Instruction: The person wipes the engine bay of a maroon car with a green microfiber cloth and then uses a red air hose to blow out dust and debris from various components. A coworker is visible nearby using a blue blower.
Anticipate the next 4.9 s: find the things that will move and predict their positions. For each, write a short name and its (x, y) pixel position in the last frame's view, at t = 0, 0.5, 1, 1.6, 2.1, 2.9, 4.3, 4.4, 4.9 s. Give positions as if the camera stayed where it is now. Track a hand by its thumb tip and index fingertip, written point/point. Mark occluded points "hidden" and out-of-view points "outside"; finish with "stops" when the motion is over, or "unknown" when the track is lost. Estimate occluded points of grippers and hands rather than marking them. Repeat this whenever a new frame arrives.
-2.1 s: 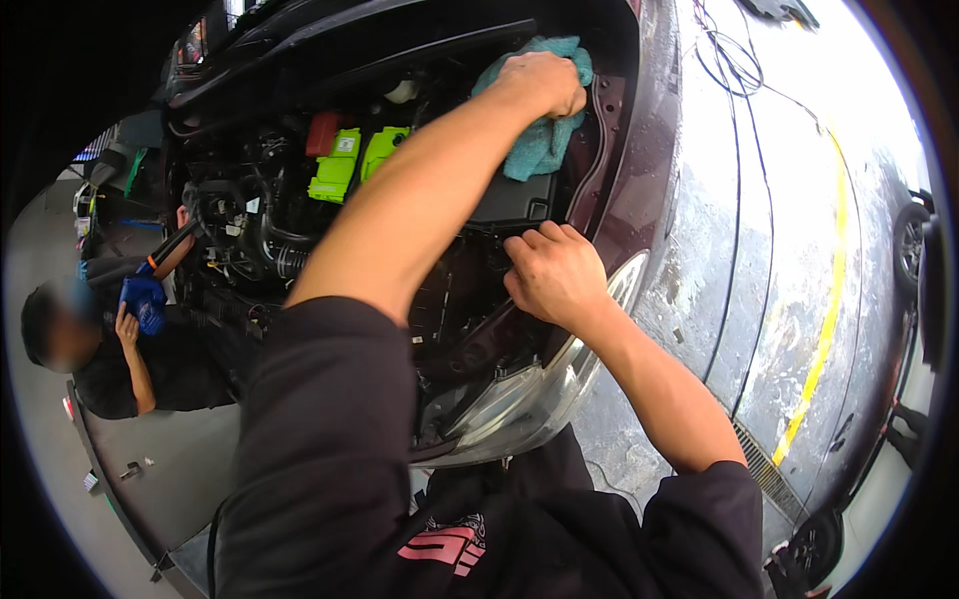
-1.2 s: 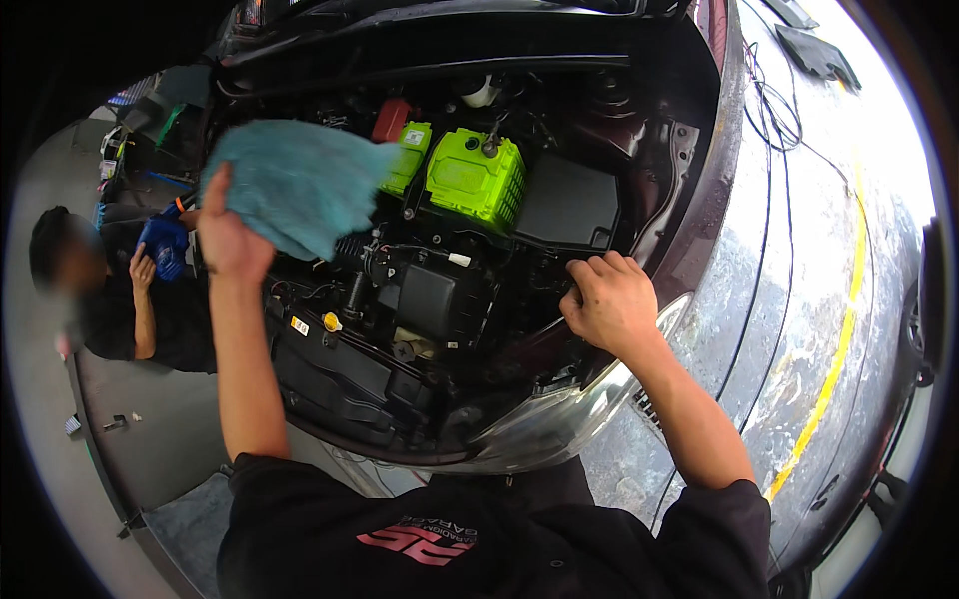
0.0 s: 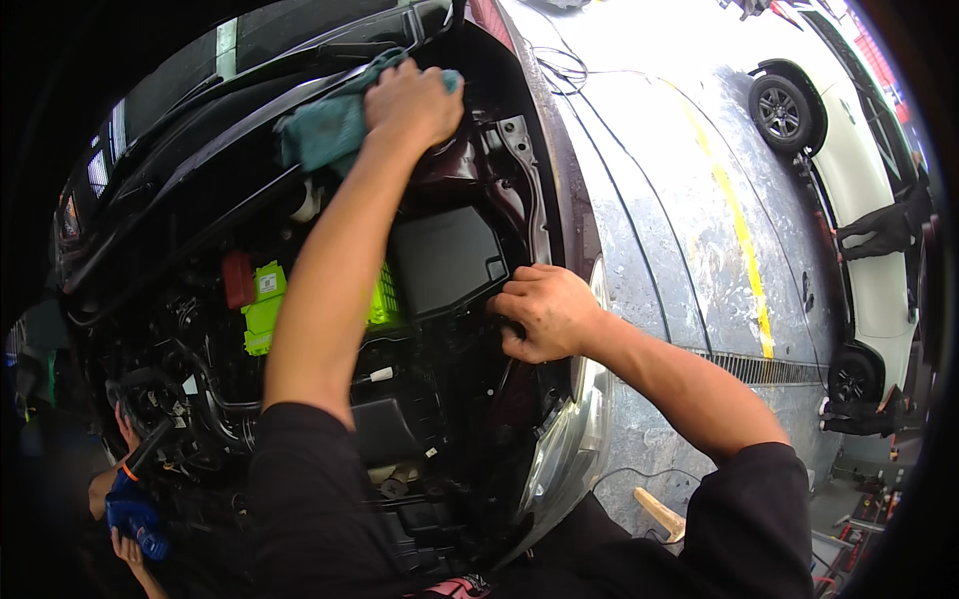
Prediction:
teal-green microfiber cloth: (339, 123) (162, 246) (270, 160) (459, 100) (470, 115) (399, 485) outside (661, 592) (706, 554)
left hand: (456, 85)/(430, 77) (142, 243)/(141, 237) (369, 114)/(345, 112) (533, 100)/(505, 106) (531, 160)/(512, 130) (361, 502)/(379, 465) outside outside/(653, 587) (696, 572)/(694, 556)
right hand: (510, 334)/(509, 313) (514, 324)/(508, 300) (512, 321)/(514, 298) (501, 325)/(507, 308) (497, 323)/(501, 309) (483, 362)/(465, 286) (665, 591)/(650, 591) (674, 584)/(660, 584) (656, 567)/(647, 569)

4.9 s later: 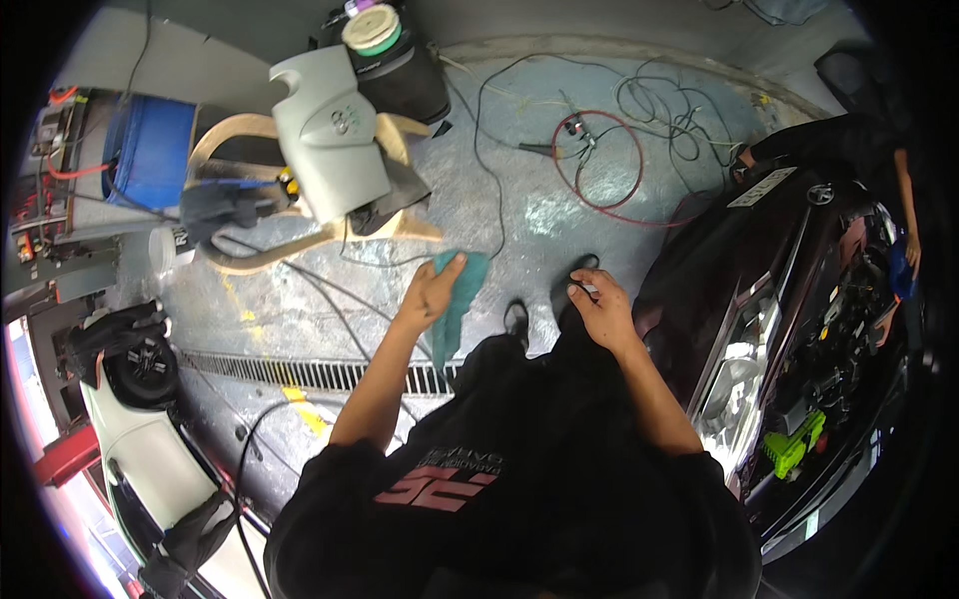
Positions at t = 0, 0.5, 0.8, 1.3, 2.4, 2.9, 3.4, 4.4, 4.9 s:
teal-green microfiber cloth: (457, 295) (494, 211) (487, 209) (511, 205) (467, 210) (423, 299) (461, 533) (519, 439) (562, 355)
black air blow gun: (580, 130) (580, 130) (586, 138) (587, 122) outside outside outside outside (780, 586)
red air hose: (602, 171) (602, 171) (599, 174) (592, 156) (573, 342) (495, 515) (518, 505) (628, 531) (686, 552)
left hand: (464, 263)/(468, 280) (469, 211)/(480, 219) (470, 204)/(477, 213) (500, 199)/(503, 211) (500, 208)/(509, 188) (440, 302)/(466, 295) (440, 527)/(483, 547) (542, 329)/(532, 310) (604, 394)/(578, 364)
right hand: (572, 290)/(576, 277) (591, 187)/(594, 191) (584, 165)/(594, 173) (583, 145)/(580, 147) unknown

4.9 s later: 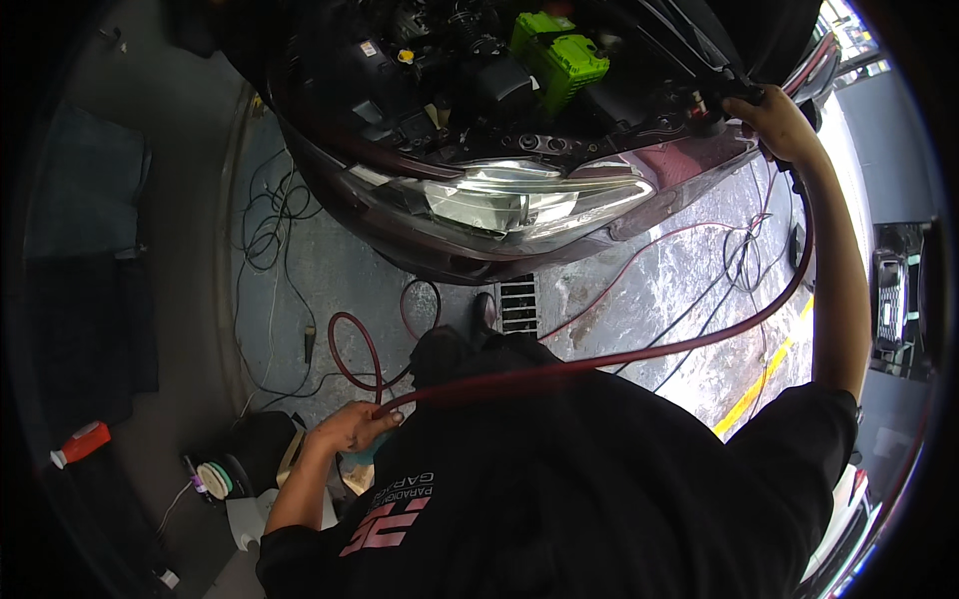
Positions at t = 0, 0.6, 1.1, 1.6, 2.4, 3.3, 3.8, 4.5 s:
teal-green microfiber cloth: (357, 463) (324, 439) (299, 419) (242, 367) (297, 388) (287, 377) (264, 361) (303, 380)
black air blow gun: (731, 91) (656, 24) (595, 40) (618, 64) (620, 54) (582, 49) (573, 51) (514, 43)
red air hose: (577, 364) (574, 355) (472, 339) (414, 326) (493, 285) (464, 290) (424, 289) (469, 284)
left hand: (403, 418)/(388, 428) (406, 419)/(385, 439) (331, 386)/(328, 391) (284, 345)/(282, 349) (336, 352)/(334, 357) (320, 344)/(321, 348) (301, 327)/(290, 339) (336, 337)/(327, 354)
right hand: (725, 100)/(737, 114) (646, 46)/(666, 33) (591, 51)/(618, 44) (607, 76)/(629, 70) (617, 65)/(631, 63) (574, 63)/(600, 42) (568, 61)/(590, 52) (524, 51)/(536, 36)

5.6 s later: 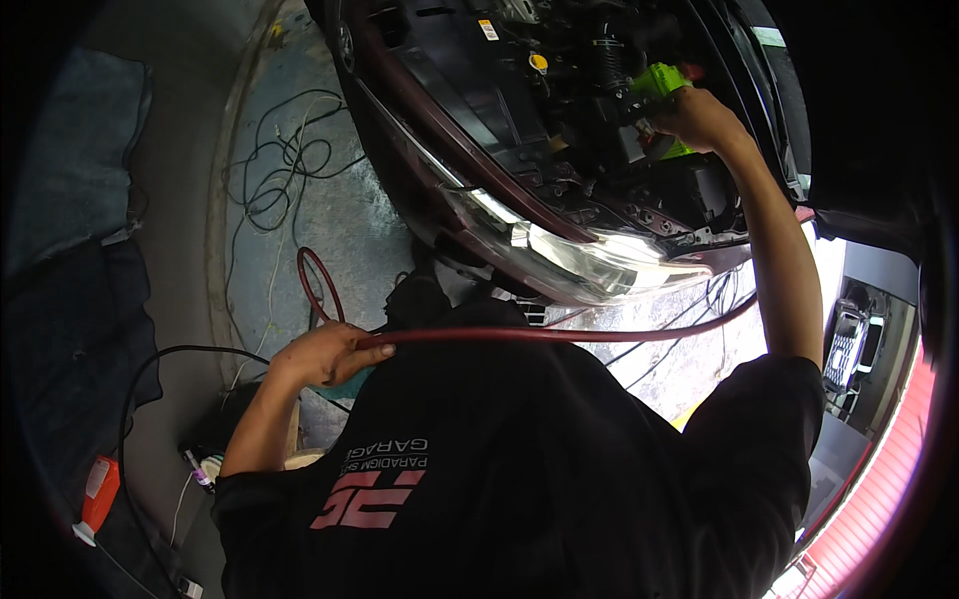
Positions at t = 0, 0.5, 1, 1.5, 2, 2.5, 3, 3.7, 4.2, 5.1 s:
teal-green microfiber cloth: (342, 388) (329, 382) (323, 384) (326, 376) (333, 377) (336, 368) (329, 365) (348, 365) (404, 408) (482, 434)
black air blow gun: (656, 106) (639, 85) (631, 89) (650, 108) (674, 146) (669, 131) (674, 157) (701, 185) (746, 207) (736, 185)
red air hose: (547, 334) (533, 321) (522, 317) (531, 330) (546, 347) (546, 356) (546, 364) (568, 376) (621, 380) (656, 372)
left hand: (394, 352)/(373, 360) (378, 343)/(361, 353) (372, 343)/(352, 359) (379, 341)/(352, 354) (387, 342)/(354, 354) (387, 339)/(365, 344) (387, 337)/(362, 342) (410, 341)/(383, 345) (466, 371)/(423, 379) (527, 394)/(485, 402)
right hand: (654, 123)/(667, 118) (641, 102)/(649, 97) (632, 104)/(644, 100) (649, 127)/(666, 124) (677, 160)/(691, 159) (665, 150)/(679, 145) (670, 170)/(681, 162) (699, 203)/(711, 177) (744, 219)/(757, 200) (734, 195)/(744, 179)

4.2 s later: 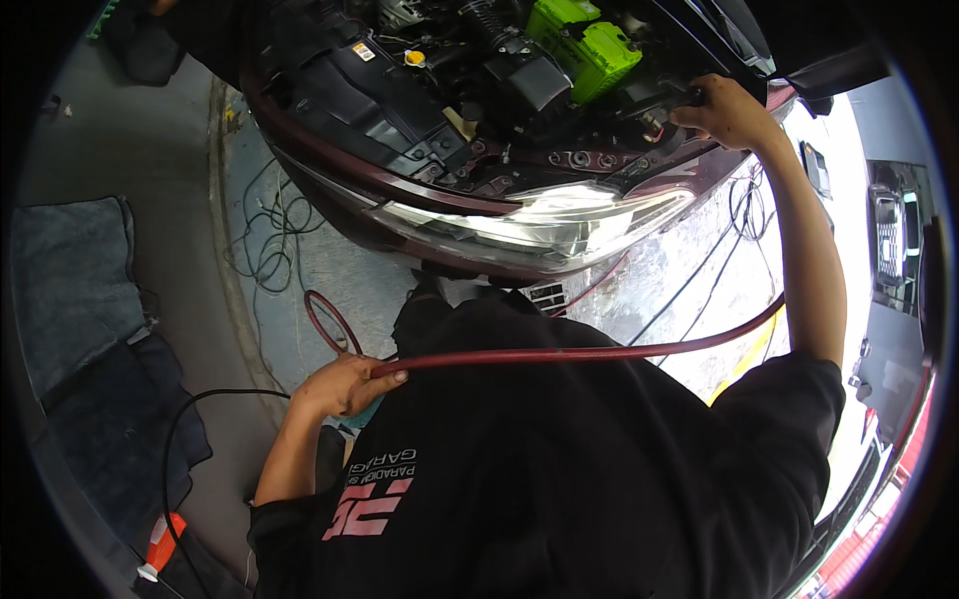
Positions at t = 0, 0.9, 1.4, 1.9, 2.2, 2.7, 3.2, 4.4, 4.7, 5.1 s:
teal-green microfiber cloth: (357, 419) (434, 435) (417, 438) (373, 422) (368, 426) (435, 435) (477, 442) (490, 459) (501, 463) (508, 466)
black air blow gun: (677, 100) (669, 84) (672, 82) (708, 52) (721, 59) (727, 64) (722, 40) outside outside outside
red air hose: (560, 355) (625, 333) (613, 336) (589, 331) (590, 331) (643, 315) (674, 307) (629, 265) stops
left hand: (404, 376)/(376, 391) (471, 388)/(443, 402) (457, 393)/(433, 402) (425, 377)/(396, 391) (424, 380)/(405, 389) (484, 382)/(456, 395) (521, 382)/(484, 406) (517, 399)/(487, 427) (525, 400)/(497, 431) (536, 411)/(508, 427)
right hand: (677, 115)/(692, 87) (669, 96)/(677, 74) (674, 91)/(685, 73) (701, 59)/(717, 56) (715, 67)/(736, 68) (722, 73)/(734, 65) (719, 46)/(724, 36) outside outside outside

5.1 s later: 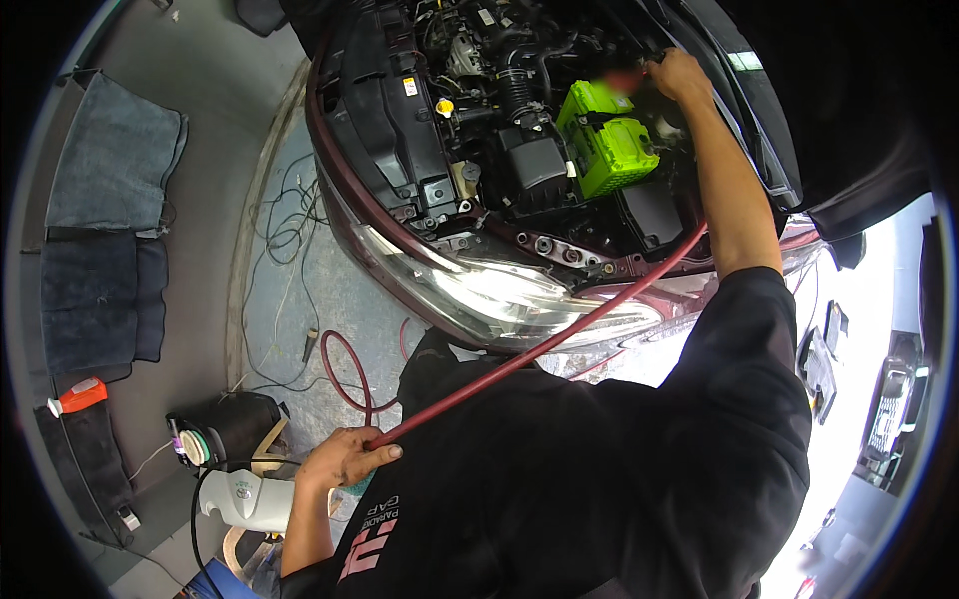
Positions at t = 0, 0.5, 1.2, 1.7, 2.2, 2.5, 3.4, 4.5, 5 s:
teal-green microfiber cloth: (357, 485) (358, 483) (354, 473) (345, 468) (339, 461) (330, 450) (282, 411) (280, 407) (294, 411)
black air blow gun: (652, 61) (649, 67) (650, 62) (649, 39) (635, 24) (622, 36) (574, 65) (674, 115) (691, 120)
red air hose: (536, 352) (538, 350) (533, 347) (532, 356) (525, 369) (515, 377) (447, 375) (483, 372) (503, 377)
left hand: (400, 451)/(378, 456) (401, 445)/(385, 451) (393, 434)/(377, 446) (387, 433)/(371, 442) (380, 429)/(360, 435) (373, 422)/(355, 427) (319, 388)/(309, 395) (325, 391)/(316, 394) (341, 389)/(328, 393)
right hand: (648, 63)/(666, 59) (647, 70)/(663, 67) (645, 61)/(664, 52) (639, 44)/(663, 32) (623, 33)/(650, 38) (610, 49)/(640, 38) (565, 77)/(599, 59) (671, 127)/(685, 113) (687, 131)/(700, 116)

